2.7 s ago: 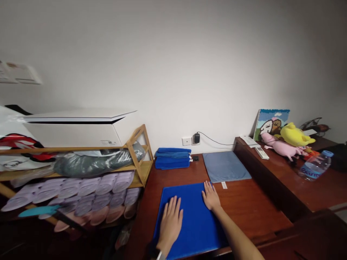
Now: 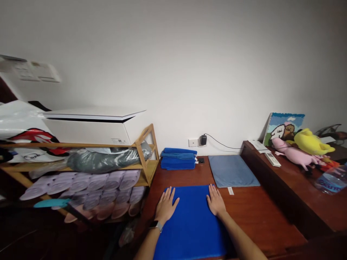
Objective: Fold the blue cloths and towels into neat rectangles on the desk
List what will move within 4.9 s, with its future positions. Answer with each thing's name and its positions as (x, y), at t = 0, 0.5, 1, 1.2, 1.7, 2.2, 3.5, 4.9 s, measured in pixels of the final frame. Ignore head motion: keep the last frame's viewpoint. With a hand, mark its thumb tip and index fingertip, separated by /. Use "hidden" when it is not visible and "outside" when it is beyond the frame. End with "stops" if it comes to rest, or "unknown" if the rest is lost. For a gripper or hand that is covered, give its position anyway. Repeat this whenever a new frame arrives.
left hand: (178, 198)/(175, 188) (183, 196)/(183, 186) (177, 200)/(174, 191) (175, 200)/(172, 191) (202, 212)/(202, 200) (169, 217)/(166, 204) (203, 231)/(204, 214) (189, 220)/(188, 206)
right hand: (208, 195)/(209, 186) (206, 194)/(208, 185) (207, 194)/(208, 185) (207, 194)/(208, 184) (209, 207)/(210, 196) (209, 210)/(210, 198) (211, 230)/(211, 215) (209, 220)/(211, 207)

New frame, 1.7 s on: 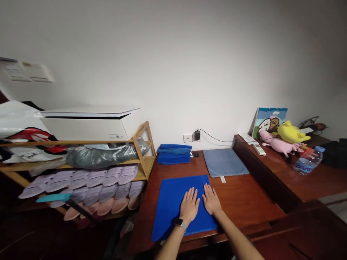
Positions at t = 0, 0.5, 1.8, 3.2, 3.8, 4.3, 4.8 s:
left hand: (197, 199)/(196, 190) (166, 206)/(163, 195) (198, 214)/(198, 200) (185, 207)/(183, 195) (172, 209)/(170, 197) (175, 203)/(173, 192) (168, 205)/(165, 194)
right hand: (203, 195)/(204, 185) (203, 197)/(204, 187) (204, 214)/(205, 201) (203, 205)/(205, 195) (201, 197)/(202, 188) (201, 198)/(203, 188) (200, 191)/(202, 182)

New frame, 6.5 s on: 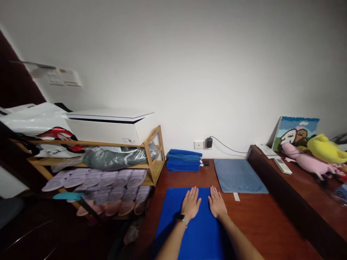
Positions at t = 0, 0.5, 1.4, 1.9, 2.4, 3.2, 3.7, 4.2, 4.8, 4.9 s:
left hand: (197, 196)/(197, 187) (174, 193)/(172, 184) (175, 195)/(174, 185) (201, 202)/(201, 191) (172, 207)/(170, 195) (176, 217)/(174, 204) (184, 219)/(184, 204) (168, 231)/(166, 215) (206, 233)/(207, 216) (201, 232)/(201, 215)
right hand: (209, 195)/(211, 187) (208, 195)/(210, 186) (208, 195)/(210, 186) (209, 200)/(211, 190) (210, 201)/(212, 191) (210, 209)/(212, 197) (211, 219)/(213, 207) (211, 219)/(213, 207) (212, 232)/(214, 217) (212, 232)/(214, 217)

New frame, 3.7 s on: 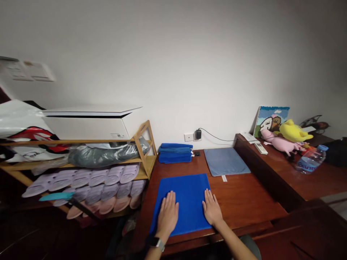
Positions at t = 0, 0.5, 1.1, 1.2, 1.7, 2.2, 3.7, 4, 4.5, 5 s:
left hand: (178, 205)/(177, 192) (164, 217)/(161, 204) (198, 212)/(198, 199) (193, 213)/(193, 199) (163, 224)/(159, 209) (192, 203)/(191, 192) (164, 203)/(162, 193) (195, 192)/(196, 183) (164, 196)/(163, 186) (190, 186)/(191, 177)
right hand: (202, 202)/(204, 191) (202, 201)/(204, 191) (203, 211)/(205, 199) (203, 211)/(205, 199) (202, 205)/(203, 194) (201, 204)/(203, 193) (199, 189)/(201, 180) (200, 189)/(201, 181) (199, 186)/(201, 178) (199, 181)/(200, 174)

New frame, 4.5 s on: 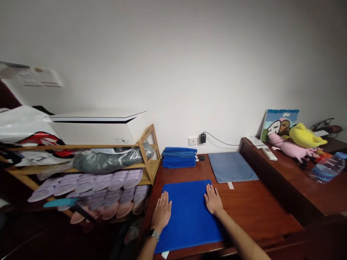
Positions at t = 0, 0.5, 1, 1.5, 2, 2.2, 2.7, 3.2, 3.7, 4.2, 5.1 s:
square royal blue cloth: (189, 213) (188, 211) (187, 212) (187, 211) (191, 219) (197, 214) (222, 239) (231, 160) (229, 160) (229, 165) (230, 166)
left hand: (168, 201)/(167, 191) (195, 191)/(196, 182) (164, 191)/(162, 184) (161, 254)/(165, 235) (152, 252)/(159, 245) (159, 229)/(164, 225) (186, 212)/(183, 211) (211, 145)/(209, 146) (218, 169)/(219, 172) (212, 184)/(213, 178) (166, 199)/(168, 191)
right hand: (204, 192)/(206, 183) (204, 187)/(205, 179) (204, 186)/(205, 178) (220, 249)/(213, 234) (237, 241)/(224, 236) (246, 216)/(235, 211) (275, 208)/(270, 208) (257, 144)/(254, 144) (255, 166)/(251, 165) (252, 178)/(249, 175) (195, 158)/(193, 157)

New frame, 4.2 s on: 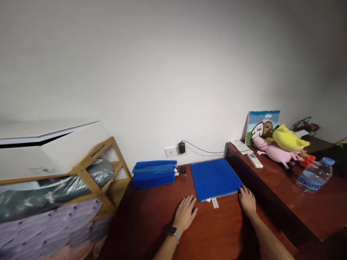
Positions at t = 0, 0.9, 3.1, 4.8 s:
long royal blue towel: (155, 164) (151, 168) outside outside
left hand: (193, 207)/(196, 198) (131, 240)/(136, 226) outside unknown
right hand: (241, 193)/(237, 188) (173, 176)/(171, 174) outside outside/(307, 239)

